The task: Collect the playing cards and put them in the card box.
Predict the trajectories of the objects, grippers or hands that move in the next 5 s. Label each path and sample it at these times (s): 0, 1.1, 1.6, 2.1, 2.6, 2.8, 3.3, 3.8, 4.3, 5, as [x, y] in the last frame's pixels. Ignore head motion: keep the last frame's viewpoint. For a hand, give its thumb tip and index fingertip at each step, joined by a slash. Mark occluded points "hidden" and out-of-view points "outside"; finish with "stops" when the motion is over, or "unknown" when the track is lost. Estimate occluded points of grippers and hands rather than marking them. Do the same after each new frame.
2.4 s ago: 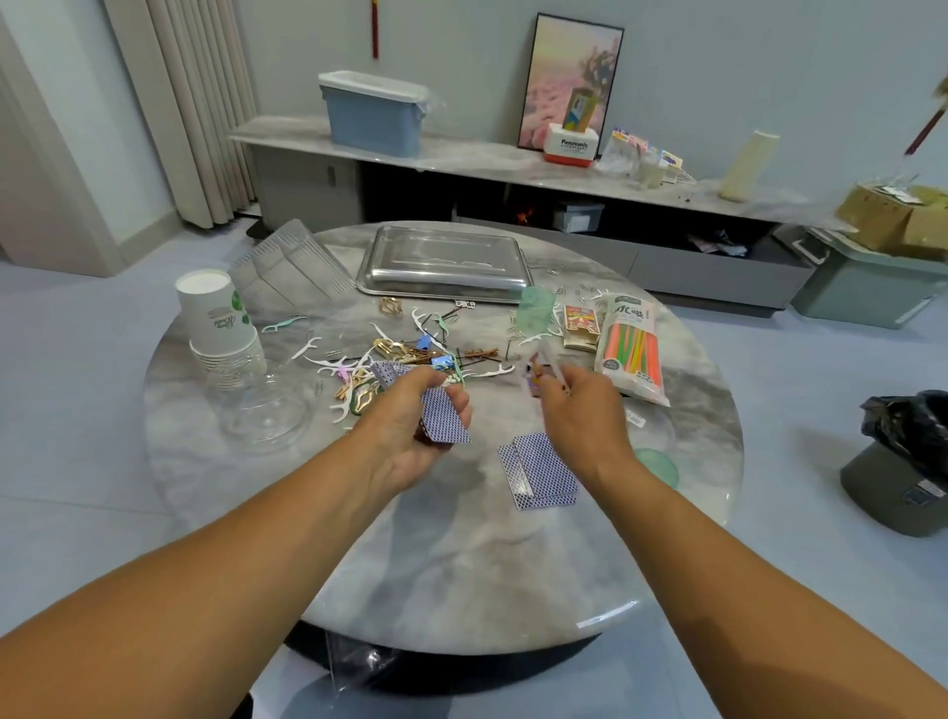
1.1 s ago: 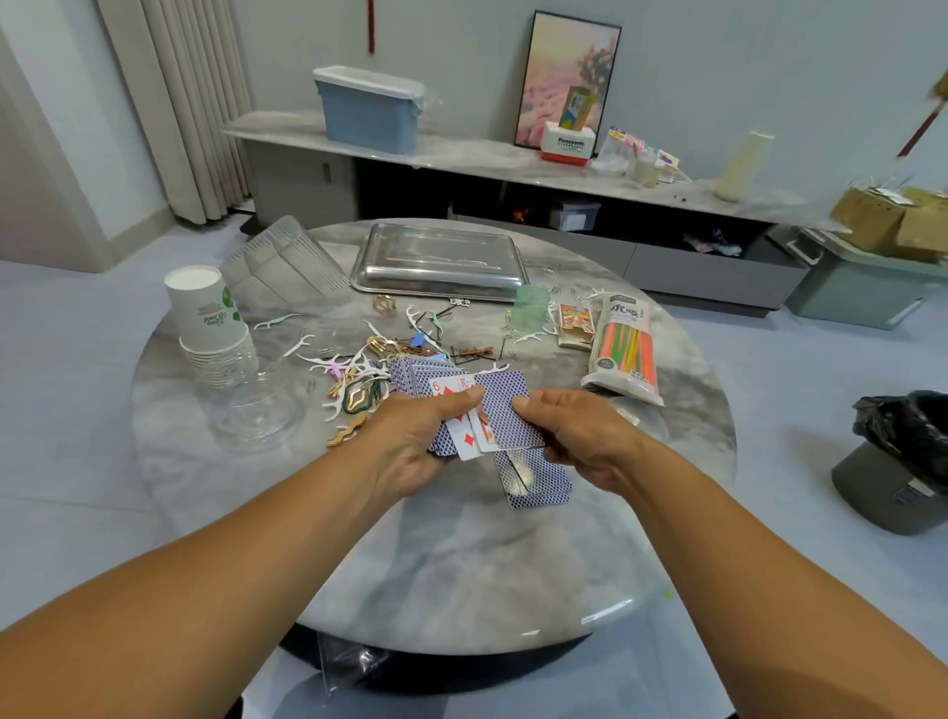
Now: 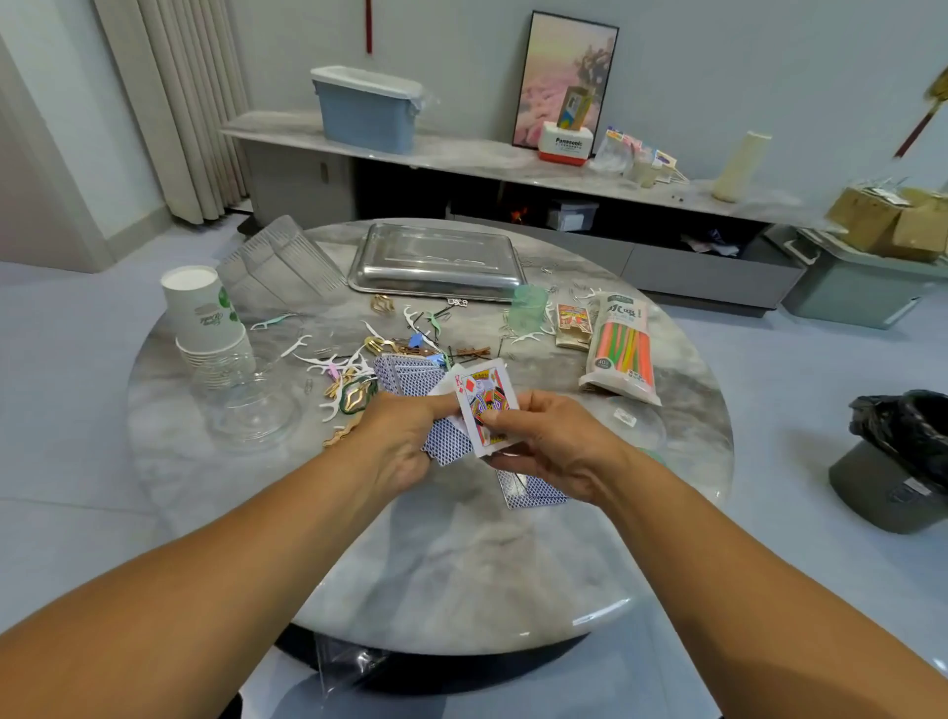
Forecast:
stack of blue-backed playing cards: [422, 400] [445, 450] [433, 450] [432, 409] [400, 408] [384, 402] [422, 422] [445, 407] [430, 406] [391, 396]
pile of blue-backed playing cards: [533, 486] [528, 456] [508, 434] [504, 401] [524, 408] [517, 461] [523, 490] stops
ten of hearts card: hidden hidden hidden hidden [447, 407] [430, 403] [500, 397] hidden hidden hidden
left hand: [472, 408]/[467, 401] [459, 438]/[469, 441] [458, 439]/[464, 438] [486, 423]/[457, 402] [446, 405]/[426, 403] [425, 405]/[395, 402] [458, 409]/[452, 411] [481, 422]/[470, 407] [480, 417]/[468, 403] [446, 397]/[413, 396]
right hand: [478, 419]/[486, 413] [510, 485]/[559, 418] [489, 454]/[512, 440] [492, 418]/[488, 411] [518, 424]/[515, 417] [518, 470]/[534, 453] [508, 385]/[504, 402] [484, 391]/[493, 415] [494, 414]/[502, 422] [523, 460]/[545, 451]

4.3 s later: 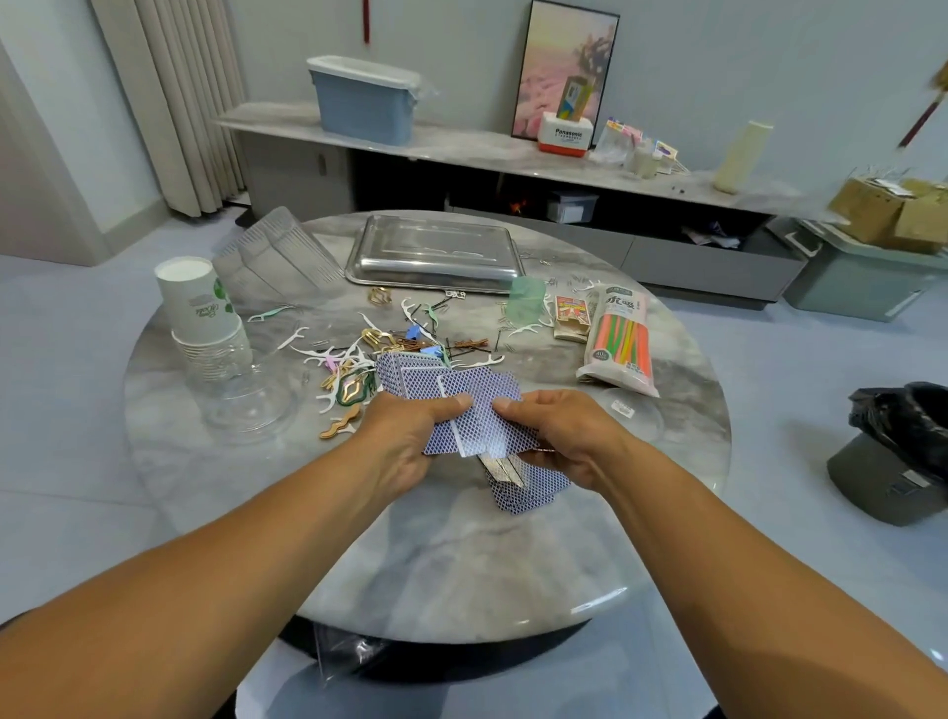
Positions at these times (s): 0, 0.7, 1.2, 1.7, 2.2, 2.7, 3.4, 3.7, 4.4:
stack of blue-backed playing cards: [427, 397] [387, 387] [416, 399] [427, 386] [413, 381] [383, 380] [403, 383] [389, 386] [410, 391]
five of clubs card: hidden [453, 403] [525, 392] hidden hidden hidden hidden hidden hidden
pair of spade cards: hidden hidden hidden hidden [439, 405] [441, 403] [482, 404] [488, 407] hidden
left hand: [476, 408]/[464, 394] [442, 389]/[409, 388] [422, 380]/[433, 388] [476, 392]/[470, 389] [467, 400]/[460, 387] [447, 392]/[426, 384] [458, 397]/[446, 388] [441, 393]/[419, 387] [414, 362]/[427, 371]
right hand: [491, 406]/[498, 413] [520, 451]/[542, 442] [533, 387]/[537, 411] [456, 420]/[472, 415] [487, 408]/[488, 408] [530, 451]/[560, 426] [484, 407]/[485, 403] [500, 409]/[507, 394] [464, 462]/[504, 450]

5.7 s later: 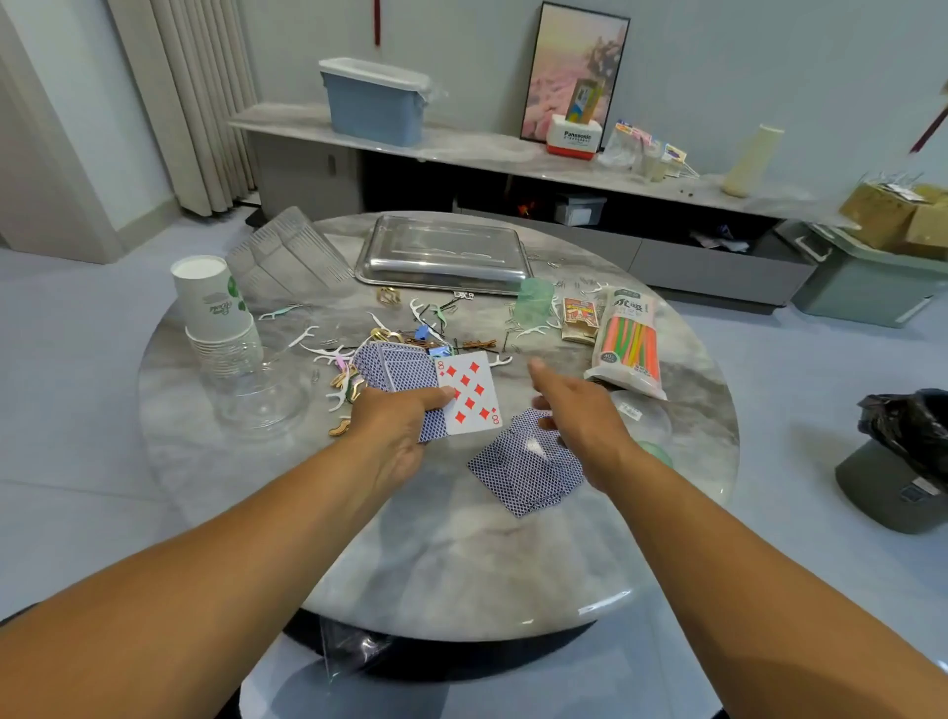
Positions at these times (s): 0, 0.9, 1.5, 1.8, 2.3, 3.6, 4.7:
stack of blue-backed playing cards: [403, 379] [402, 378] [421, 391] [430, 386] [392, 375] [432, 380] [411, 373]
left hand: [459, 397]/[435, 386] [457, 390]/[441, 381] [465, 395]/[462, 395] [457, 405]/[462, 397] [445, 383]/[429, 376] [458, 389]/[465, 383] [437, 384]/[441, 379]
right hand: [525, 369]/[526, 390] [510, 407]/[521, 419] [504, 398]/[514, 409] [525, 443]/[519, 431] [522, 424]/[538, 438] [479, 406]/[487, 406] [498, 406]/[501, 404]

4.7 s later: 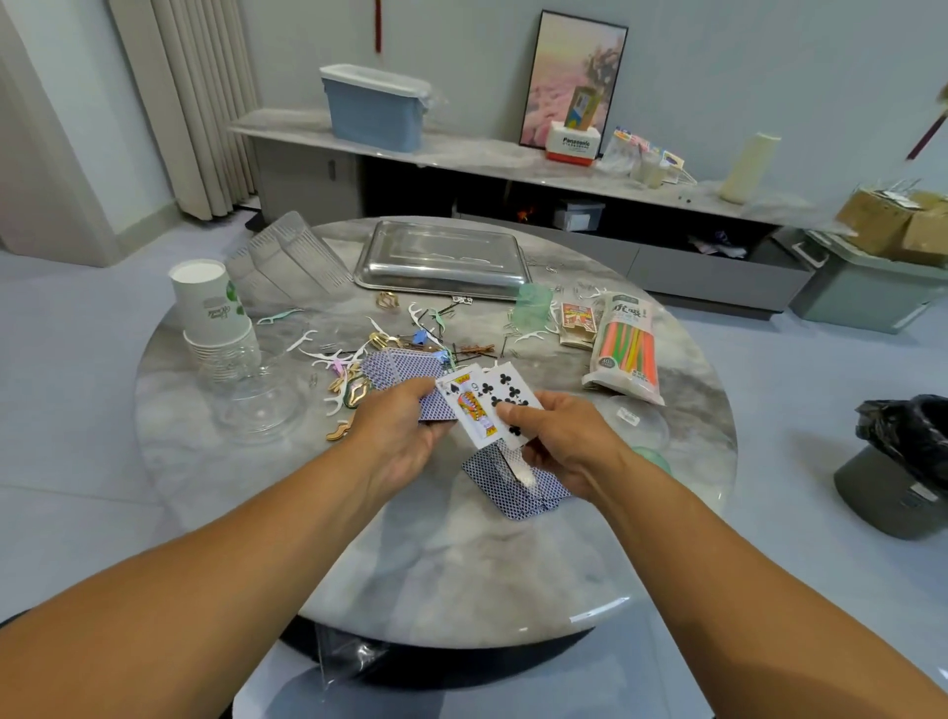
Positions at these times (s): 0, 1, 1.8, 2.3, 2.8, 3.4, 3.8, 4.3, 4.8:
stack of blue-backed playing cards: [409, 378] [417, 388] [424, 405] [420, 390] [409, 383] [428, 392] [429, 384] [387, 380] [416, 381]
orange joker card: hidden [454, 403] [521, 372] hidden hidden hidden hidden hidden hidden
left hand: [435, 389]/[439, 384] [451, 405]/[461, 398] [419, 391]/[445, 400] [462, 408]/[454, 391] [438, 404]/[445, 392] [442, 402]/[453, 396] [467, 412]/[462, 391] [442, 395]/[431, 385] [458, 380]/[463, 384]
right hand: [496, 411]/[499, 409] [532, 413]/[540, 421] [541, 389]/[544, 395] [500, 389]/[501, 424] [534, 437]/[552, 419] [571, 413]/[562, 406] [522, 361]/[506, 400] [517, 412]/[525, 422] [488, 408]/[487, 411]

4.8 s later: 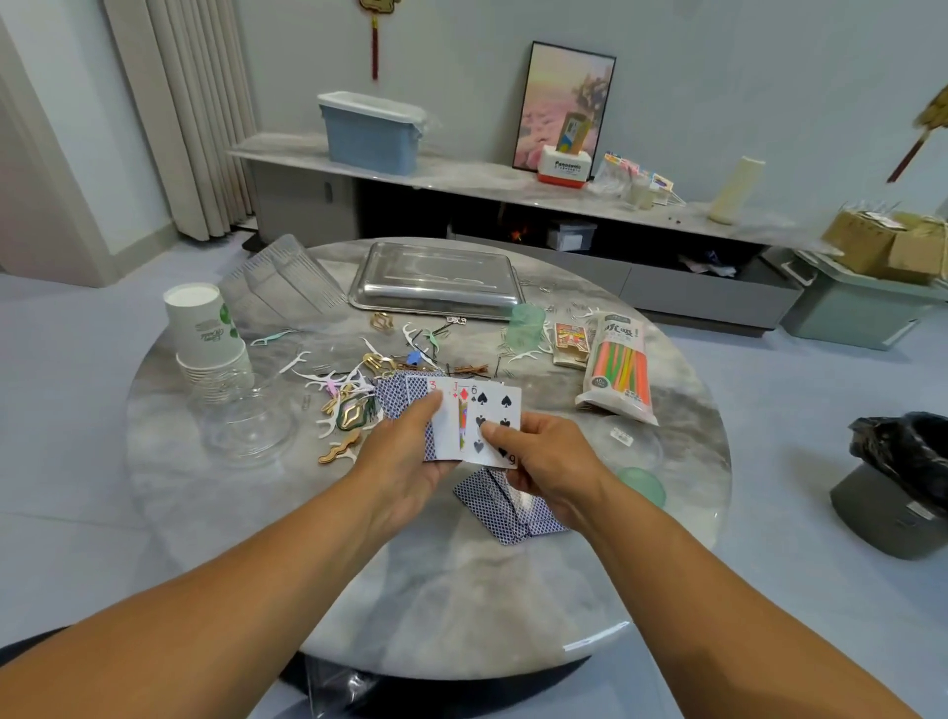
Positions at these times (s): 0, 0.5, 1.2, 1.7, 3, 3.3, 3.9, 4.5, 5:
stack of blue-backed playing cards: [409, 403] [425, 418] [381, 406] [419, 422] [389, 404] [412, 415] [402, 405] [399, 405] [407, 404]
five of spades card: hidden hidden hidden hidden [443, 432] [472, 418] hidden hidden hidden
left hand: [450, 402]/[456, 406] [427, 414]/[444, 413] [437, 413]/[419, 409] [428, 404]/[443, 414] [452, 417]/[435, 407] [439, 391]/[445, 406] [459, 415]/[448, 411] [456, 427]/[440, 414] [462, 409]/[458, 418]
right hand: [481, 430]/[480, 432] [545, 436]/[540, 435] [514, 442]/[524, 452] [535, 405]/[527, 428] [528, 448]/[559, 427] [485, 418]/[486, 415] [475, 433]/[486, 443] [501, 431]/[498, 448] [455, 449]/[458, 448]

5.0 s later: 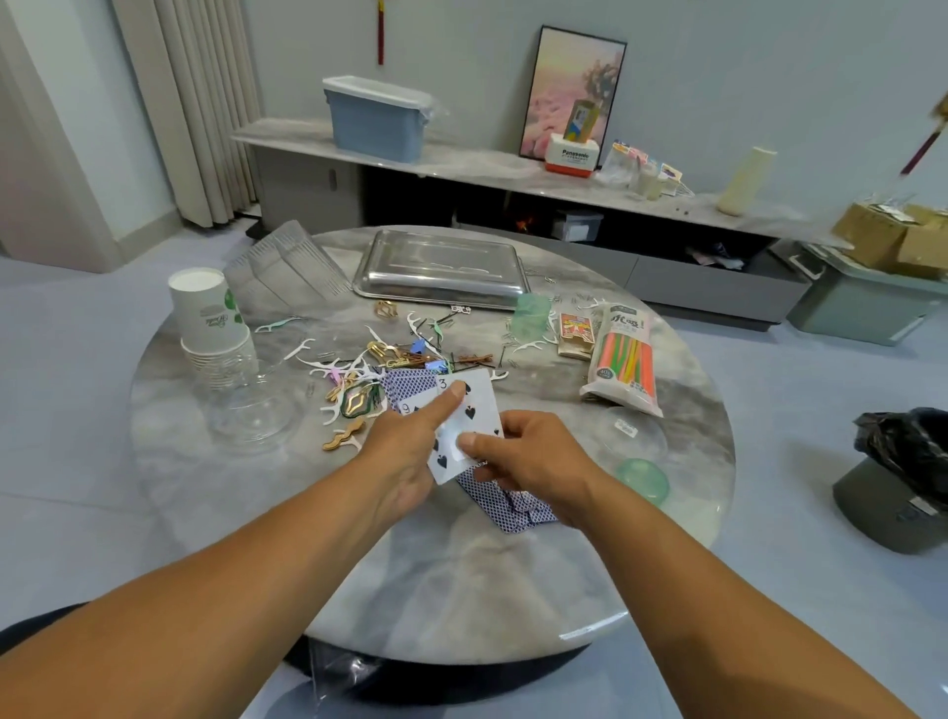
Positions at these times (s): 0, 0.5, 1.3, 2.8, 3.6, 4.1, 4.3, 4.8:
left hand: [467, 397]/[463, 407] [444, 387]/[449, 398] [456, 404]/[440, 402] [474, 410]/[469, 399] [461, 412]/[456, 402] [448, 414]/[440, 408] [454, 408]/[441, 401] [453, 391]/[453, 402]
right hand: [460, 437]/[463, 437] [541, 406]/[539, 400] [503, 420]/[509, 434] [483, 421]/[489, 420] [508, 387]/[514, 397] [513, 435]/[513, 449] [485, 403]/[495, 420] [482, 417]/[481, 417]

